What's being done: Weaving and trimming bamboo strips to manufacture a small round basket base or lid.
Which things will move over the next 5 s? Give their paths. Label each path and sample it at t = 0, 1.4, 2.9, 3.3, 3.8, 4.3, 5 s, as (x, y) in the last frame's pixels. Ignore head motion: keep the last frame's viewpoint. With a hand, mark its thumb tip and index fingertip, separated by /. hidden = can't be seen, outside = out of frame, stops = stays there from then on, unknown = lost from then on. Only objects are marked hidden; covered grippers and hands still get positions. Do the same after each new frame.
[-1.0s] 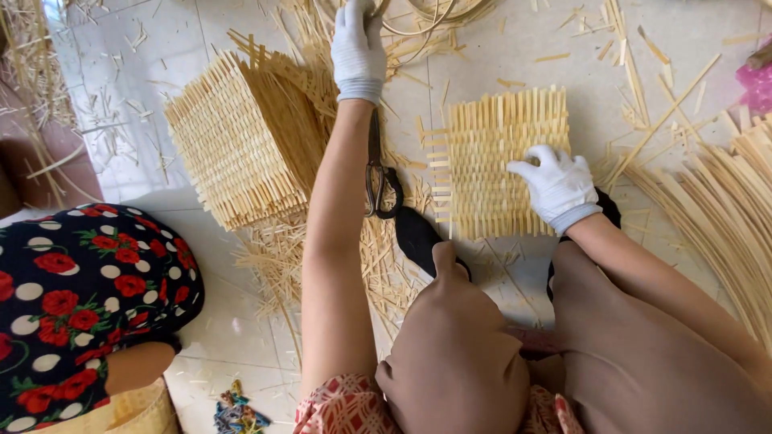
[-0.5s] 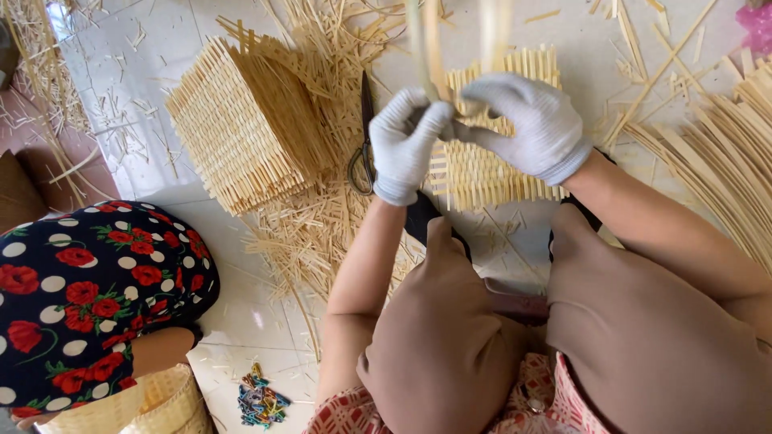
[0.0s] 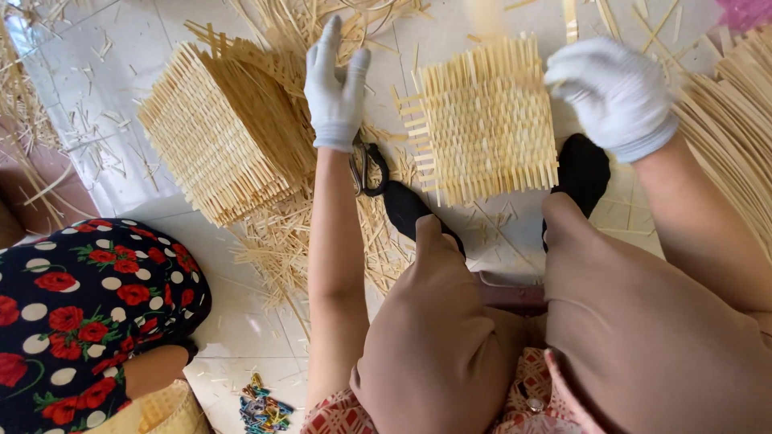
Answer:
woven bamboo mat: (485, 123) (485, 123) (490, 149) (489, 137) (484, 129) (469, 125) (464, 134)
thin bamboo hoop: (527, 30) (480, 108) (489, 126) (488, 130) (487, 134) (478, 135) (476, 139)
left hand: (359, 51)/(332, 11) (427, 126)/(418, 108) (438, 141)/(431, 108) (438, 146)/(432, 115) (447, 104)/(456, 84) (469, 91)/(475, 61) (467, 90)/(466, 95)
right hand: (564, 73)/(559, 72) (535, 85)/(531, 76) (540, 106)/(542, 87) (541, 113)/(543, 95) (525, 95)/(517, 83) (496, 88)/(504, 59) (487, 77)/(497, 88)

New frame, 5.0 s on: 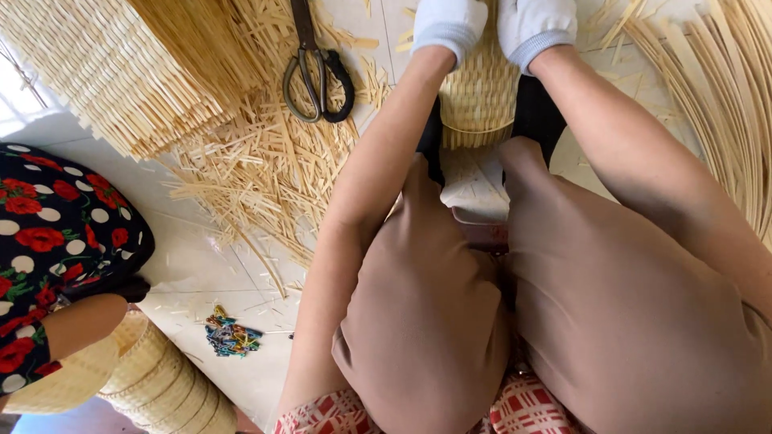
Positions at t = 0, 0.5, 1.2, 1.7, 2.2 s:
woven bamboo mat: (479, 75) (470, 74) (474, 83) (493, 82) (493, 70)
thin bamboo hoop: (479, 70) (470, 69) (476, 79) (495, 70) (495, 72)
left hand: (473, 0)/(470, 7) (430, 45)/(432, 15) (418, 46)/(405, 20) (494, 131)/(499, 140) (447, 54)/(436, 53)
right hand: outside outside (440, 7)/outside (411, 53)/(445, 55) (556, 24)/(563, 30)

